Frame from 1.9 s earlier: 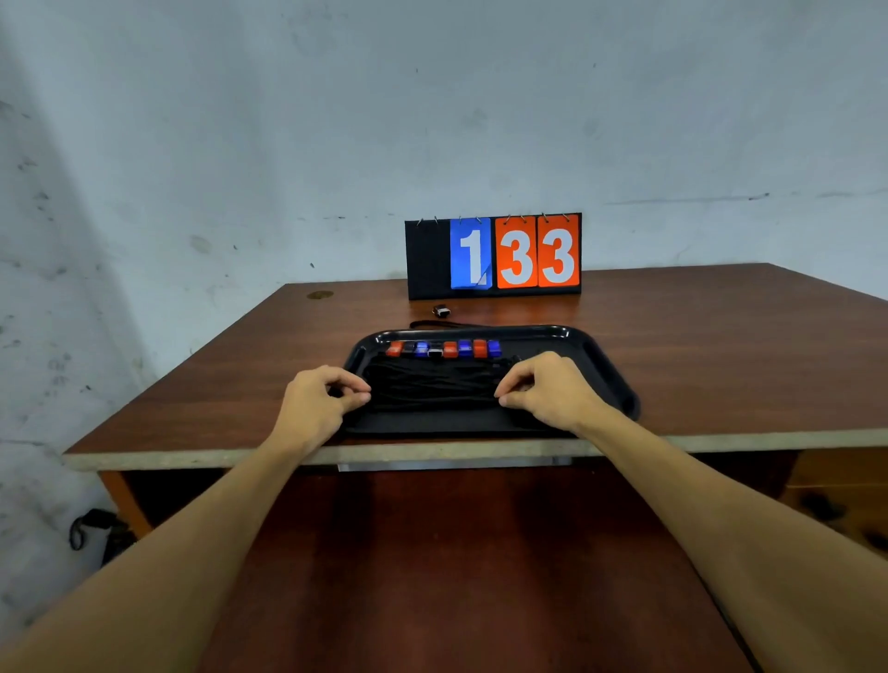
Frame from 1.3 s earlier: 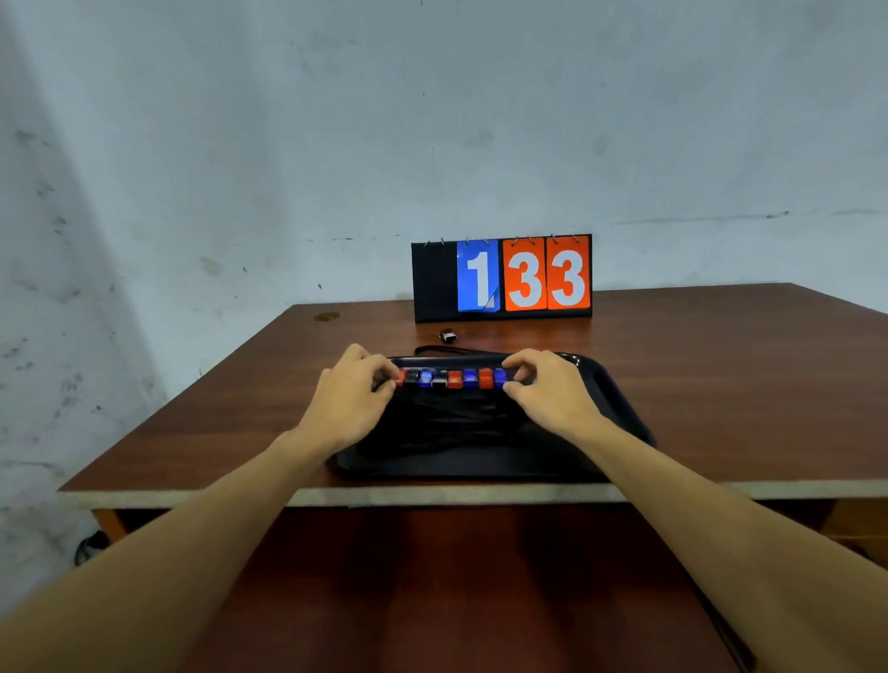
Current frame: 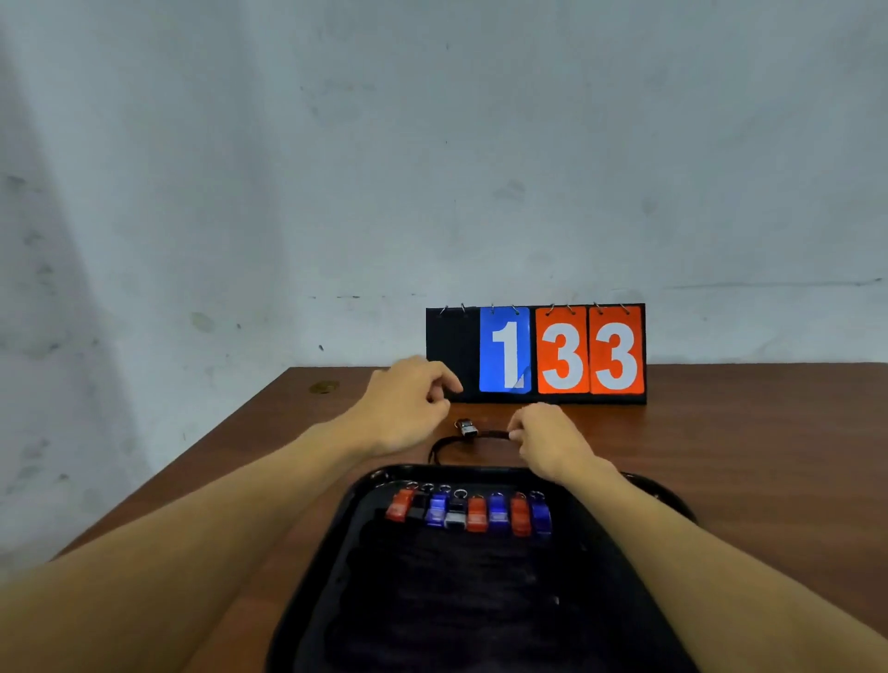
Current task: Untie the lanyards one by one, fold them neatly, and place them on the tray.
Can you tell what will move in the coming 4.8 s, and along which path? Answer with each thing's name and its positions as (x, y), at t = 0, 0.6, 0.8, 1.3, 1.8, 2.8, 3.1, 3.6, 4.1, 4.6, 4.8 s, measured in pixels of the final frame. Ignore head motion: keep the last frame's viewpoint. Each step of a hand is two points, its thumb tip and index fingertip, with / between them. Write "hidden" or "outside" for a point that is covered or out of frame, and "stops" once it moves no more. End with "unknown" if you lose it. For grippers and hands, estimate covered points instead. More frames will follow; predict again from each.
black lanyard: (475, 434) (501, 328) (545, 290) (564, 290) (496, 452) (447, 550) (449, 590) (448, 647) (446, 662) (448, 648) (456, 661)
left hand: (444, 394)/(465, 386) (514, 379)/(490, 315) (538, 352)/(538, 349) (529, 295)/(561, 333) (473, 353)/(504, 373) (372, 530)/(392, 529) (347, 579)/(370, 572) (326, 635)/(354, 632) (326, 639)/(352, 641) (325, 629)/(352, 617) (323, 636)/(344, 604)
right hand: (515, 437)/(510, 427) (524, 325)/(510, 335) (578, 294)/(562, 306) (632, 348)/(587, 424) (418, 602)/(417, 579) (514, 540)/(498, 589) (553, 578)/(531, 590) (571, 657)/(557, 638) outside/(545, 661) (564, 654)/(549, 649) (570, 621)/(558, 623)

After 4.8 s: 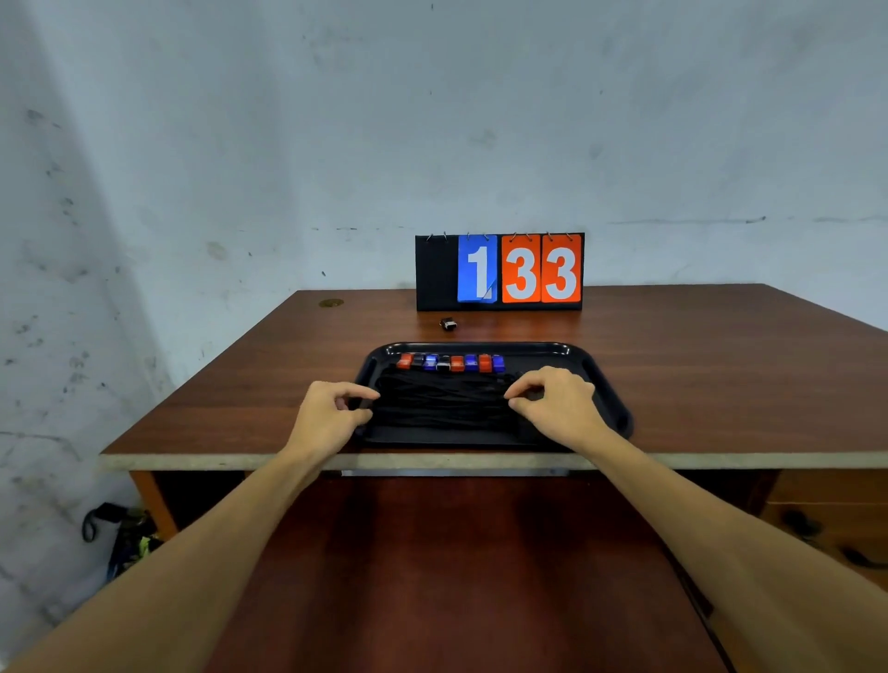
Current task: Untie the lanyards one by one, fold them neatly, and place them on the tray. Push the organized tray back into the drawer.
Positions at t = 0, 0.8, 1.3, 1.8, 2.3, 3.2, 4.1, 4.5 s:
black whistle: (448, 323) (448, 323) (447, 322) (477, 315) (529, 347) (512, 357) (512, 364) (512, 365)
left hand: (369, 411)/(381, 395) (401, 315)/(419, 305) (407, 314)/(424, 311) (427, 312)/(445, 308) (493, 342)/(500, 335) (496, 352)/(499, 343) (361, 378)/(360, 378) (356, 384)/(357, 396)
right hand: (510, 396)/(503, 396) (484, 327)/(477, 326) (446, 322)/(436, 313) (486, 313)/(473, 305) (532, 346)/(522, 328) (508, 362)/(504, 330) (599, 387)/(596, 373) (601, 384)/(607, 385)

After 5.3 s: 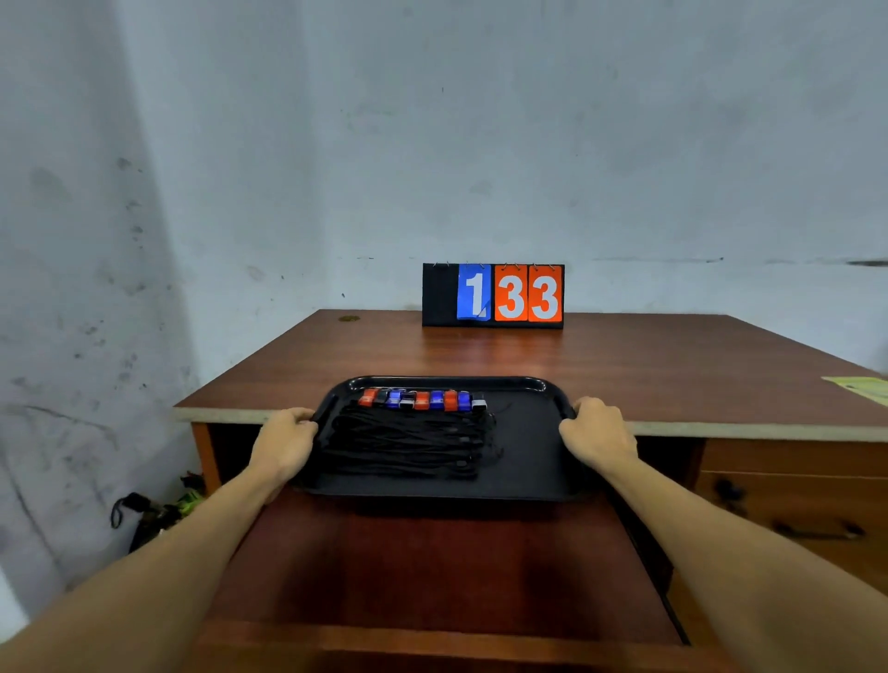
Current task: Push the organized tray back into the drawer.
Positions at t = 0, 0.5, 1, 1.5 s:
black plastic tray: (444, 436) (430, 493) (453, 521) (443, 522)
black lanyard: (397, 469) (371, 542) (401, 560) (399, 560)
black whistle: (479, 402) (464, 461) (485, 482) (480, 480)
left hand: (311, 425)/(330, 420) (270, 491)/(286, 485) (314, 501)/(308, 490) (316, 500)/(314, 492)
right hand: (576, 428)/(573, 425) (572, 478)/(570, 478) (585, 507)/(583, 503) (573, 508)/(581, 498)

